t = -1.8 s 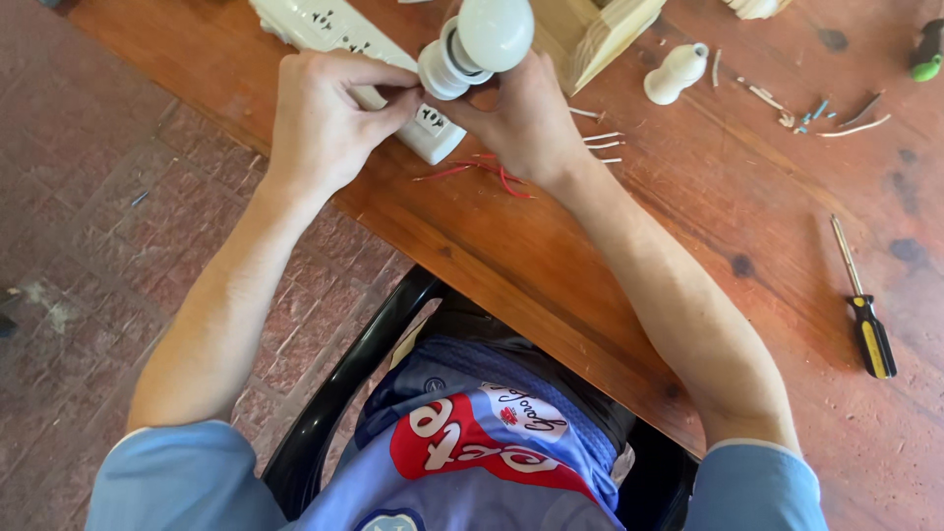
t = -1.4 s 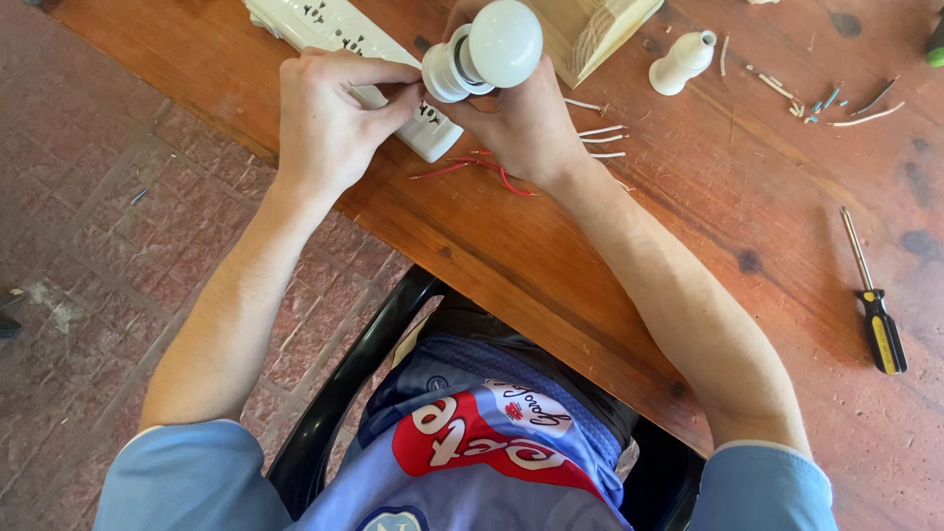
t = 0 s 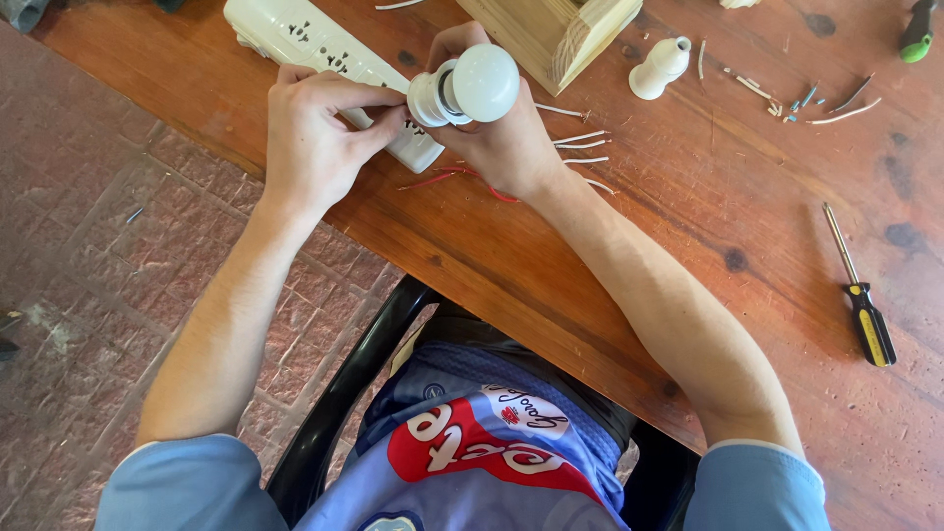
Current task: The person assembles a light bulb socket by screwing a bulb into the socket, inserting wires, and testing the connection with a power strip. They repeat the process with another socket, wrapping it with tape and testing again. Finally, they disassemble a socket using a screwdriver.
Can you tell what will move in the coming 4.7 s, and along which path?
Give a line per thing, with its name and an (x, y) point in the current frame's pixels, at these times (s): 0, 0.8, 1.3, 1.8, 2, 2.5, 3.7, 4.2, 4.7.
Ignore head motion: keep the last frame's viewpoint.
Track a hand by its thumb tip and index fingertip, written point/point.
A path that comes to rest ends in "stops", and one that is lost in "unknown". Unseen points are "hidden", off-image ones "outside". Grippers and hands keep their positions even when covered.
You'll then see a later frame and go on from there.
light bulb in wired white socket: (460, 90) (468, 96) (470, 98) (479, 85) (518, 56) (765, 58) (732, 224) (745, 216) (737, 212)
left hand: (403, 105)/(406, 108) (398, 103)/(405, 114) (397, 105)/(404, 119) (417, 84)/(417, 89) (441, 70)/(444, 70) (685, 163)/(682, 116) (740, 232)/(745, 183) (742, 237)/(754, 183) (736, 227)/(742, 173)
right hand: (409, 117)/(436, 74) (492, 89)/(471, 72) (462, 109)/(459, 101) (429, 106)/(458, 57) (447, 84)/(490, 27) (689, 143)/(717, 84) (735, 279)/(719, 278) (735, 245)/(738, 219) (727, 240)/(746, 210)

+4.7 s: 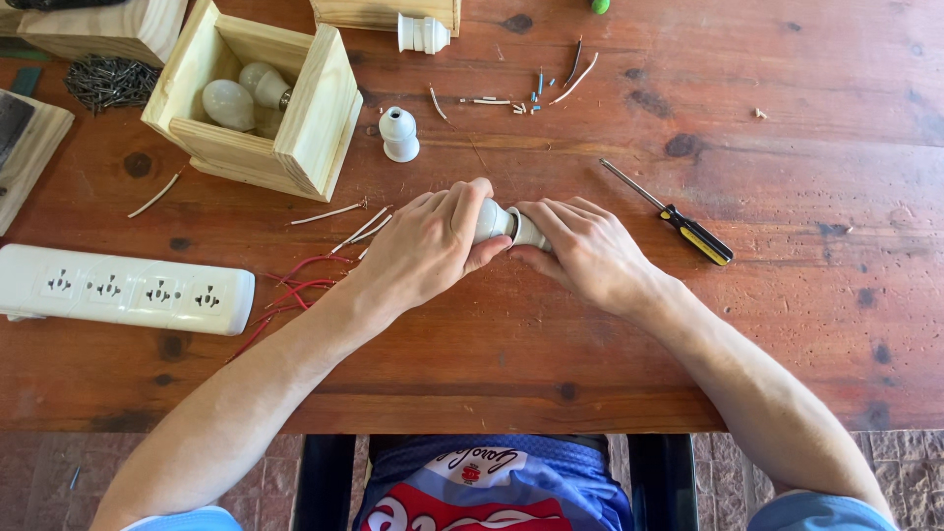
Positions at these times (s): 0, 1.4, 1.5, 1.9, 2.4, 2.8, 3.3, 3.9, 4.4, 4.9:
light bulb in wired white socket: (509, 224) (734, 101) (733, 102) (730, 102) (737, 98) (741, 97) (749, 93) (745, 102) stops
white lamp socket base: (423, 34) (423, 34) (423, 34) (423, 34) (423, 34) (423, 34) (427, 30) (448, 51) (514, 170) (500, 226)
left hand: (509, 241)/(489, 194) (423, 151)/(405, 96) (418, 155)/(405, 105) (408, 155)/(397, 125) (421, 157)/(399, 133) (401, 156)/(393, 115) (432, 92)/(448, 38) (430, 55)/(436, 28) (510, 200)/(514, 141) (504, 251)/(509, 202)
right hand: (517, 250)/(519, 215) (715, 115)/(752, 107) (718, 122)/(751, 106) (707, 126)/(753, 94) (713, 121)/(760, 89) (719, 118)/(768, 86) (733, 101)/(799, 58) (699, 106)/(740, 51) (545, 208)/(546, 158) (526, 239)/(529, 204)

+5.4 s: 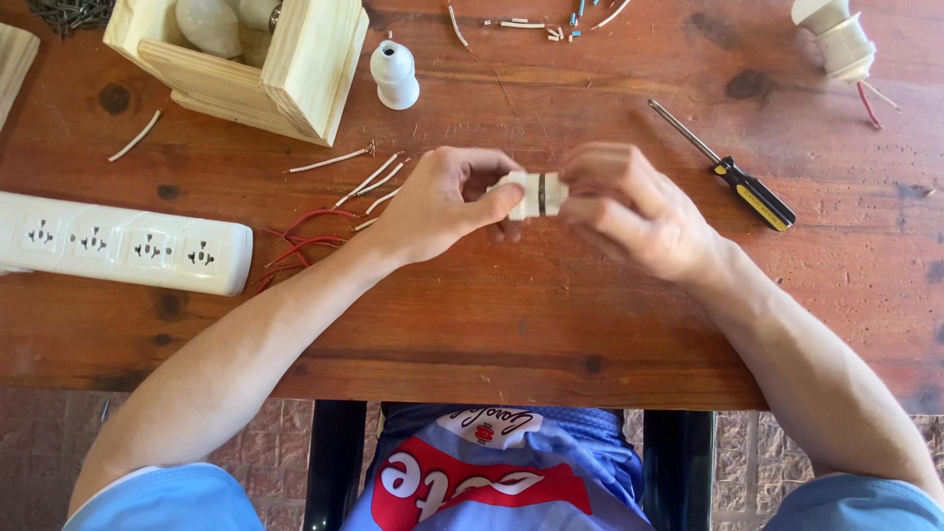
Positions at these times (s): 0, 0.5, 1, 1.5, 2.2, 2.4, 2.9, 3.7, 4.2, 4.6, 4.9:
white lamp socket base: (519, 193) (517, 199) (515, 193) (509, 171) (519, 183) (523, 188) (532, 193) stops
white plastic socket ring: (556, 193) (549, 200) (550, 196) (583, 162) (580, 172) (593, 158) (605, 156) stops
white plastic socket sleeve: hidden hidden hidden (520, 171) (533, 183) (538, 188) (546, 190) (547, 194) (548, 198) (543, 210) (545, 197)
threaded metal socket core: hidden hidden hidden (535, 171) (547, 183) (551, 186) (559, 189) (561, 194) (563, 197) (557, 219) (558, 197)
left hand: (524, 192)/(533, 202) (524, 193)/(527, 213) (518, 204)/(533, 186) (517, 191)/(526, 148) (535, 213)/(530, 153) (536, 224)/(533, 159) (539, 224)/(536, 163) (533, 219)/(541, 164) (528, 220)/(524, 169) (533, 232)/(514, 188) (532, 230)/(509, 185)
right hand: (561, 205)/(553, 204) (537, 258)/(552, 198) (560, 212)/(555, 180) (568, 188)/(584, 135) (557, 200)/(564, 149) (556, 209)/(556, 168) (551, 207)/(561, 170) (544, 221)/(551, 155) (542, 224)/(544, 181) (536, 233)/(537, 197) (544, 221)/(550, 176)

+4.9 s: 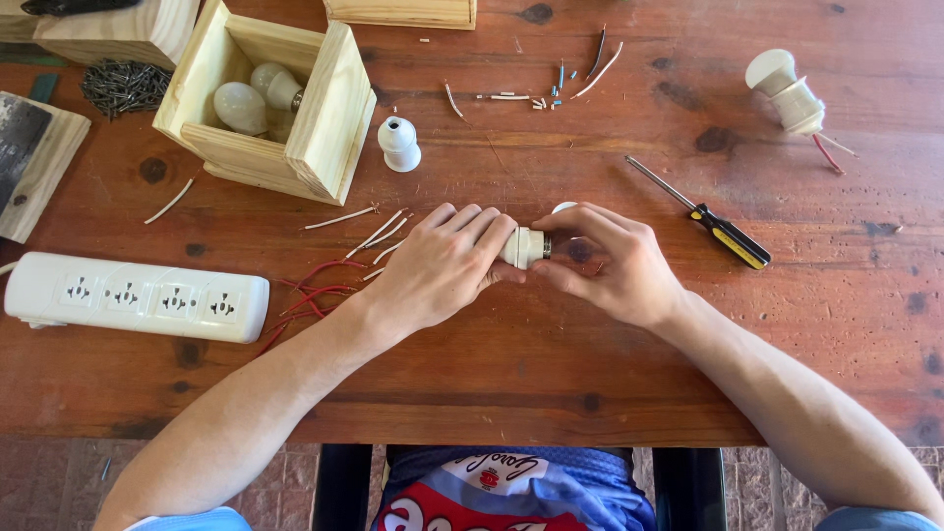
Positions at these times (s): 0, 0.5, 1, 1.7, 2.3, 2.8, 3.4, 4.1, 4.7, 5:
white plastic socket sleeve: (535, 245) (534, 248) (534, 248) (535, 248) (535, 249) (537, 249) (538, 250) (540, 249) (586, 200) (575, 216)
threaded metal socket core: (547, 245) (546, 252) (546, 251) (547, 249) (545, 249) (547, 248) (548, 249) (554, 253) (537, 238) (534, 229)
left hand: (526, 276)/(503, 236) (526, 276)/(505, 239) (525, 276)/(503, 237) (526, 276)/(506, 237) (527, 276)/(506, 239) (527, 277)/(505, 239) (527, 278)/(505, 241) (528, 275)/(501, 260) (526, 268)/(507, 243) (526, 262)/(512, 229)
right hand: (536, 267)/(539, 226) (534, 270)/(535, 234) (529, 274)/(532, 229) (531, 277)/(538, 220) (532, 278)/(533, 220) (525, 284)/(533, 221) (521, 292)/(532, 217) (541, 267)/(537, 238) (572, 219)/(577, 178) (566, 236)/(560, 197)

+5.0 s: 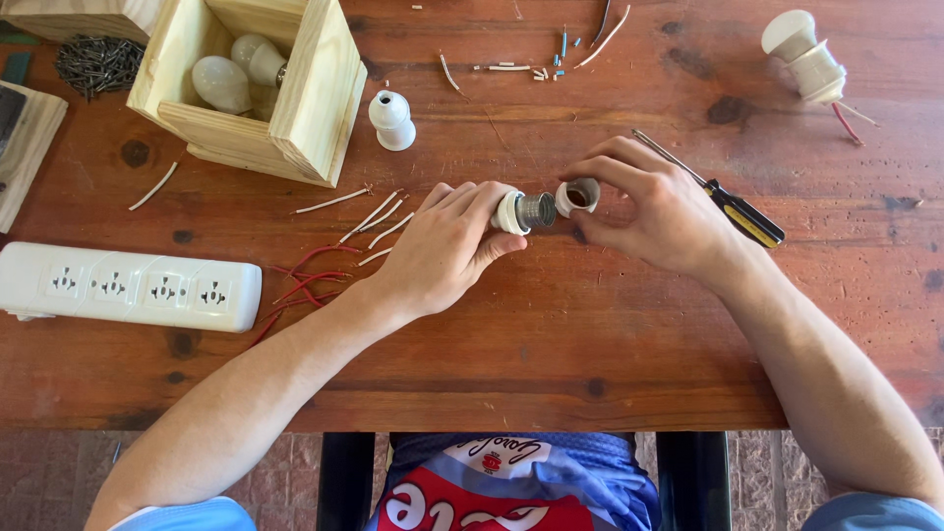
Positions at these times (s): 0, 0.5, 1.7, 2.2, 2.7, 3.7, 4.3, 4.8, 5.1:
white lamp socket base: (509, 212) (508, 210) (506, 207) (514, 217) (513, 215) (500, 205) (494, 185) stops
white plastic socket ring: (572, 204) (577, 192) (587, 174) stops
white plastic socket sleeve: (580, 195) (583, 183) (593, 164) stops
threaded metal socket core: (537, 209) (535, 208) (534, 204) (542, 221) (544, 218) (553, 207) (550, 205) (534, 224) (536, 230)
left hand: (528, 244)/(513, 210) (527, 238)/(517, 198) (525, 235)/(514, 194) (530, 248)/(521, 200) (528, 243)/(520, 199) (506, 229)/(507, 186) (503, 229)/(501, 163) (523, 229)/(525, 217) (527, 235)/(531, 223)
right hand: (570, 216)/(564, 175) (582, 206)/(563, 163) (581, 197)/(575, 130) (542, 249)/(543, 203) (544, 242)/(545, 202) (557, 224)/(555, 187) (551, 226)/(550, 187) (540, 244)/(545, 210) (541, 247)/(546, 214)

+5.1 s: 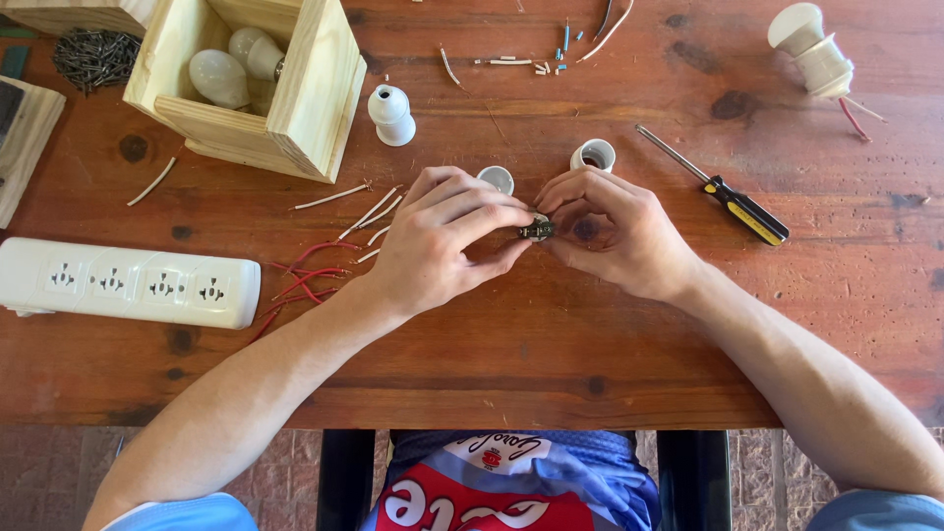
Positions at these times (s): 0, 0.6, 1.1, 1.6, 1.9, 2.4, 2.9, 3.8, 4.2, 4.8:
threaded metal socket core: (537, 227) (535, 225) (527, 230) (531, 241) (520, 248) (511, 247) (505, 238) (510, 246) stops
black and yellow screwdriver: (715, 186) (715, 186) (715, 186) (715, 186) (715, 186) (715, 186) (720, 187) (635, 241) stops
left hand: (527, 233)/(532, 220) (528, 233)/(530, 218) (536, 253)/(516, 229) (537, 271)/(533, 224) (538, 267)/(522, 235) (532, 264)/(507, 241) (526, 263)/(497, 234) (526, 277)/(502, 242) stops
right hand: (542, 245)/(548, 211) (546, 237)/(545, 211) (541, 252)/(538, 213) (549, 256)/(540, 195) (542, 256)/(527, 199) (578, 209)/(580, 191) (716, 205)/(724, 189) (649, 256)/(638, 232) (648, 253)/(639, 236) (642, 254)/(635, 224)

